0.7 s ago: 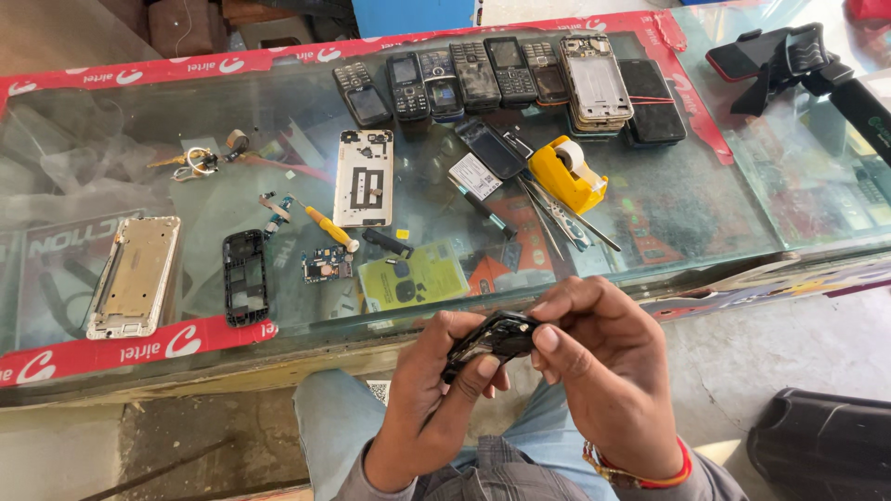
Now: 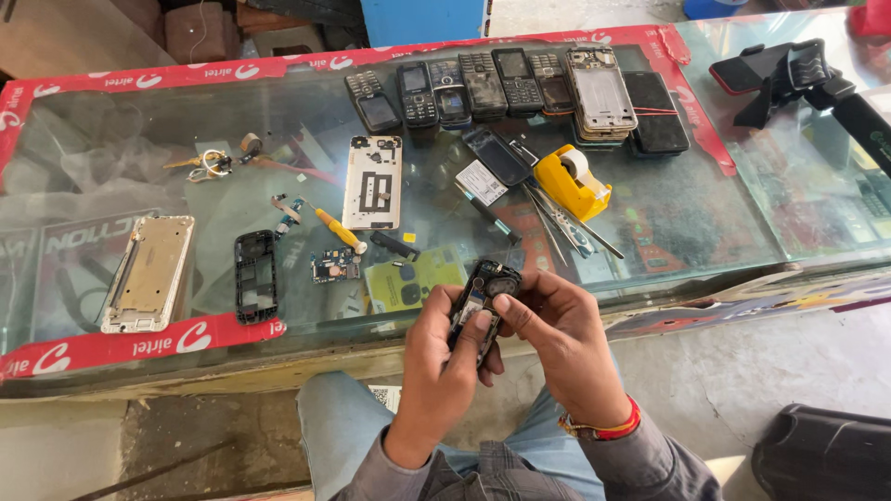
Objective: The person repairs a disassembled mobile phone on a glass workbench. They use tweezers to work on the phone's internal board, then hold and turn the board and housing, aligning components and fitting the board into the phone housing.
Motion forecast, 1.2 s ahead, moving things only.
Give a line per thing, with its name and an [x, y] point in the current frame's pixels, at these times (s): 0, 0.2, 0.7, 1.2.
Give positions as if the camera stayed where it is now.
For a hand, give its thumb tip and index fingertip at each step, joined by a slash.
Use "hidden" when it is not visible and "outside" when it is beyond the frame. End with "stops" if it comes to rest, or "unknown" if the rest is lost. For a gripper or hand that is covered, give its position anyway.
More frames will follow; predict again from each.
black phone body with exposed blue circuit board: [482, 305] [485, 296] [505, 273] [503, 281]
black plastic phone housing frame: [255, 276] [255, 276] [255, 276] [240, 264]
left hand: [485, 310]/[485, 308] [491, 304]/[481, 299] [283, 265]/[215, 270] [260, 271]/[235, 274]
right hand: [503, 301]/[497, 294] [503, 288]/[503, 290] [525, 255]/[524, 249] [523, 260]/[524, 253]

